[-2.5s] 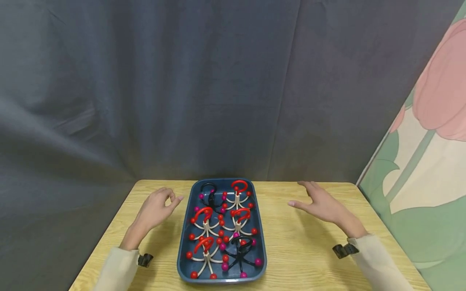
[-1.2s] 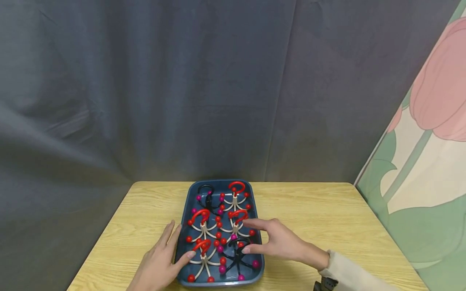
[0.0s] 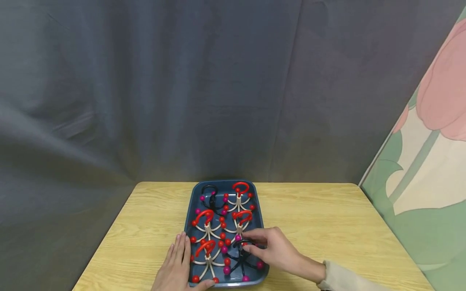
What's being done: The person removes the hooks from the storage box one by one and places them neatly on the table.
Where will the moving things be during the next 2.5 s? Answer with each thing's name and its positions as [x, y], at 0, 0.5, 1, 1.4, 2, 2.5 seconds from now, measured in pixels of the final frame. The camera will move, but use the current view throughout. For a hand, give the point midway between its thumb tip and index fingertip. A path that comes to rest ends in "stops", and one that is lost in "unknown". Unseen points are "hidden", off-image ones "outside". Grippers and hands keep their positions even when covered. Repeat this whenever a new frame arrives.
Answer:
black hook with pink ball tips: [242, 259] [241, 259] [241, 259] [241, 258] [240, 257] [243, 247]
right hand: [246, 243] [250, 243] [252, 243] [251, 245] [251, 242] [257, 232]

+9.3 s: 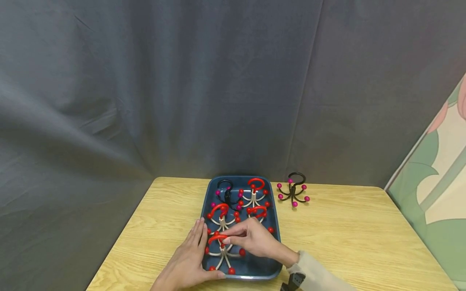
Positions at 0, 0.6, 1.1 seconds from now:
red and cream multi-prong hook: [224, 251] [229, 244] [240, 231]
right hand: [227, 240] [233, 233] [251, 218]

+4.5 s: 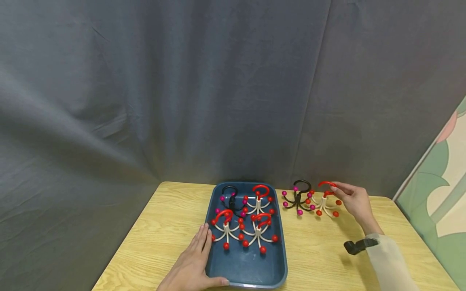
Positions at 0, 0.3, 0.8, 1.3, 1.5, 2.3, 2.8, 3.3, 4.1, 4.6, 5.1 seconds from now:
right hand: [337, 186] [338, 188] [338, 186] [327, 183] [316, 188] [275, 210] [266, 217] stops

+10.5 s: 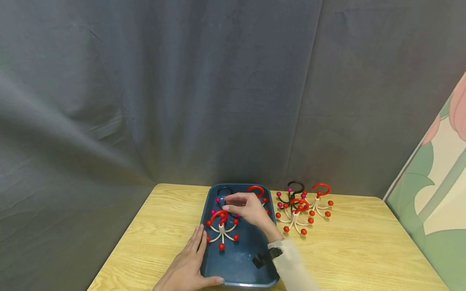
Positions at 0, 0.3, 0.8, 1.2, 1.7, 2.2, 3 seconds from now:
red and cream multi-prong hook: [221, 229] [222, 229] [222, 229] [222, 229] [222, 229] [222, 226] [231, 215]
right hand: [229, 204] [224, 211] [223, 214] [225, 215] [226, 215] [227, 212] [239, 200]

